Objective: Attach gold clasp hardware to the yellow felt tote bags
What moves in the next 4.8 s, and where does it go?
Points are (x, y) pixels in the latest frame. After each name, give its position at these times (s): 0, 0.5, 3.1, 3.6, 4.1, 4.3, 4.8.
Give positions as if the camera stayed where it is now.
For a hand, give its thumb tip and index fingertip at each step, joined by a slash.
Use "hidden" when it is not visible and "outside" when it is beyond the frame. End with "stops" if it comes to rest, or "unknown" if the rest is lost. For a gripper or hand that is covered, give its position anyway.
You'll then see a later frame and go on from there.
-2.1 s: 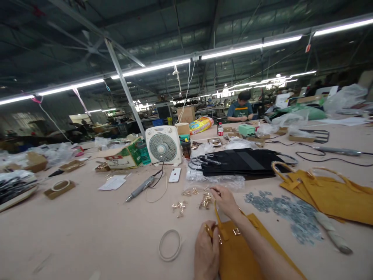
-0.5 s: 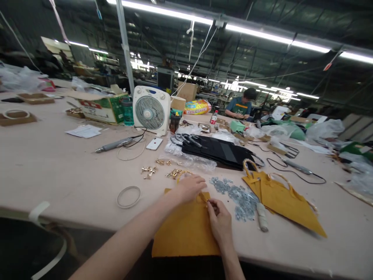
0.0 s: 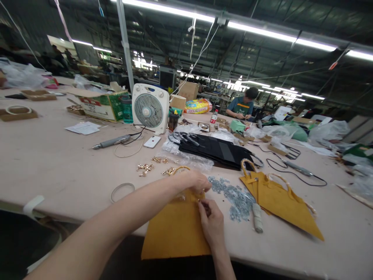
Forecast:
yellow felt tote bag panel with beige backing: (178, 226) (181, 221) (181, 225) (172, 224) (187, 230) stops
left hand: (200, 194)/(204, 194) (227, 188)/(218, 194) unknown
right hand: (201, 204)/(199, 203) (204, 199)/(204, 198) (211, 206)/(207, 194) (211, 205)/(217, 200) (220, 203)/(225, 198) (219, 204)/(229, 197) (195, 213)/(193, 203)

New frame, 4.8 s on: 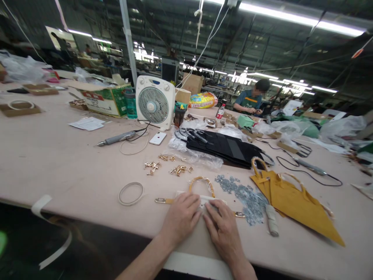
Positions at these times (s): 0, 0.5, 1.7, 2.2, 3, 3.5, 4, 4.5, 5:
yellow felt tote bag panel with beige backing: (201, 237) (200, 230) (207, 218) (213, 221) (203, 234) (205, 236) (204, 234) stops
small silver backing plate: hidden hidden hidden (264, 192) (267, 191) (230, 202) (227, 206) (223, 206) (221, 206)
left hand: (199, 212)/(203, 202) (198, 206)/(202, 200) (213, 207)/(208, 209) (207, 208)/(206, 193) (207, 212)/(205, 195) (227, 218)/(222, 207) (225, 211)/(223, 211) (228, 217)/(222, 206) (226, 216)/(223, 206)
right hand: (208, 216)/(205, 205) (200, 228)/(205, 203) (202, 226)/(209, 202) (267, 196)/(263, 192) (267, 191)/(266, 190) (233, 201)/(230, 199) (233, 202)/(230, 202) (227, 205)/(225, 206) (225, 204)/(222, 205)

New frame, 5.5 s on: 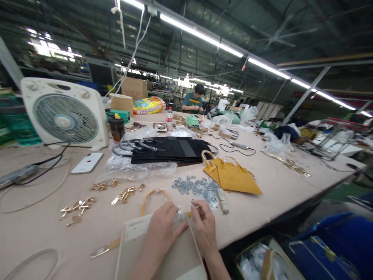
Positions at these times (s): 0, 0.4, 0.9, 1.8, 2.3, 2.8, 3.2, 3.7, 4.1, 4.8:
yellow felt tote bag panel with beige backing: (160, 253) (161, 253) (158, 269) (165, 255) (164, 254) (162, 267) (159, 274) (158, 271) (157, 270) (166, 266)
small silver backing plate: hidden hidden hidden (208, 202) (206, 202) (207, 196) (133, 232) (126, 244) (126, 245) hidden
left hand: (184, 222)/(181, 214) (183, 224)/(182, 213) (142, 242)/(139, 224) (135, 244)/(134, 233) (135, 240)/(136, 236) (131, 244)/(131, 244) (141, 255)/(132, 232) (136, 249)/(131, 234) (132, 250)/(131, 235) (143, 247)/(147, 230)
right hand: (194, 207)/(192, 204) (207, 202)/(207, 201) (207, 204)/(208, 204) (209, 202)/(207, 203) (208, 202)/(208, 204) (207, 199)/(207, 197) (135, 229)/(138, 230) (131, 238)/(128, 242) (132, 235)/(128, 238) (191, 222)/(187, 222)

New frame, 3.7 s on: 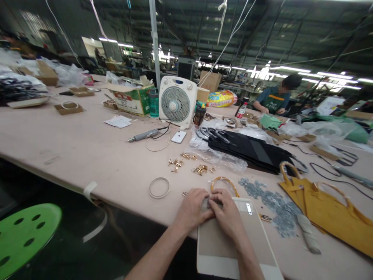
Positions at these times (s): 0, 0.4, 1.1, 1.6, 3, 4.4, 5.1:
yellow felt tote bag panel with beige backing: (233, 240) (232, 238) (241, 241) (237, 224) (234, 237) (230, 239) (231, 240)
small silver backing plate: hidden hidden hidden (312, 222) (282, 201) (229, 204) (230, 206)
left hand: (213, 211)/(212, 198) (211, 210)/(212, 199) (221, 213)/(226, 203) (238, 216)/(238, 198) (242, 224)/(234, 197) (234, 211)/(234, 198) (226, 204)/(235, 198)
right hand: (212, 201)/(209, 202) (211, 199)/(208, 199) (273, 224)/(263, 221) (327, 232)/(309, 222) (283, 202)/(283, 201) (234, 205)/(232, 206) (236, 207)/(232, 203)

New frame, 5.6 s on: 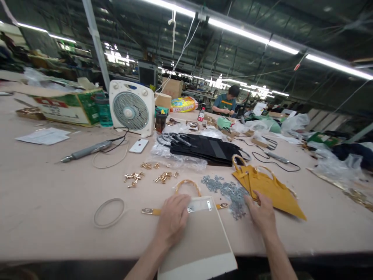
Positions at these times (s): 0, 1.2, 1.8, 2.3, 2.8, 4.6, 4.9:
tape-wrapped hand pressing tool: (249, 202) (223, 207) (217, 205) (210, 200) (209, 196) (211, 202) (211, 201)
left hand: (184, 208)/(192, 199) (212, 217)/(212, 203) (209, 215)/(210, 206) (207, 214)/(207, 204) (210, 215)/(207, 203) (208, 221)/(206, 199) (190, 214)/(191, 204)
right hand: (245, 196)/(251, 191) (237, 198)/(229, 203) (228, 196)/(221, 203) (215, 186)/(210, 194) (212, 176)/(209, 185) (220, 188)/(214, 197) (220, 188)/(214, 195)

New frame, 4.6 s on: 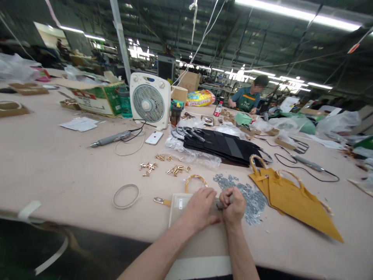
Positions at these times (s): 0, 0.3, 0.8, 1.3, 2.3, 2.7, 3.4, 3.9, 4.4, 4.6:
tape-wrapped hand pressing tool: (224, 202) (224, 201) (211, 207) (206, 207) (204, 197) (208, 198) (206, 205) (198, 209) (203, 202) (197, 196)
left hand: (219, 220)/(218, 198) (200, 210)/(202, 201) (198, 210)/(202, 204) (198, 209)/(202, 204) (197, 208)/(199, 205) (202, 220)/(201, 199) (203, 220)/(201, 202) (201, 217)/(200, 207) (202, 220)/(200, 202) (203, 219)/(200, 201)
right hand: (235, 188)/(227, 197) (235, 189)/(227, 195) (222, 195)/(216, 205) (215, 196)/(209, 204) (210, 177)/(206, 186) (214, 184)/(207, 196) (215, 191)/(209, 202) (203, 199)/(198, 211) (214, 184)/(208, 195) (206, 176)/(202, 187)

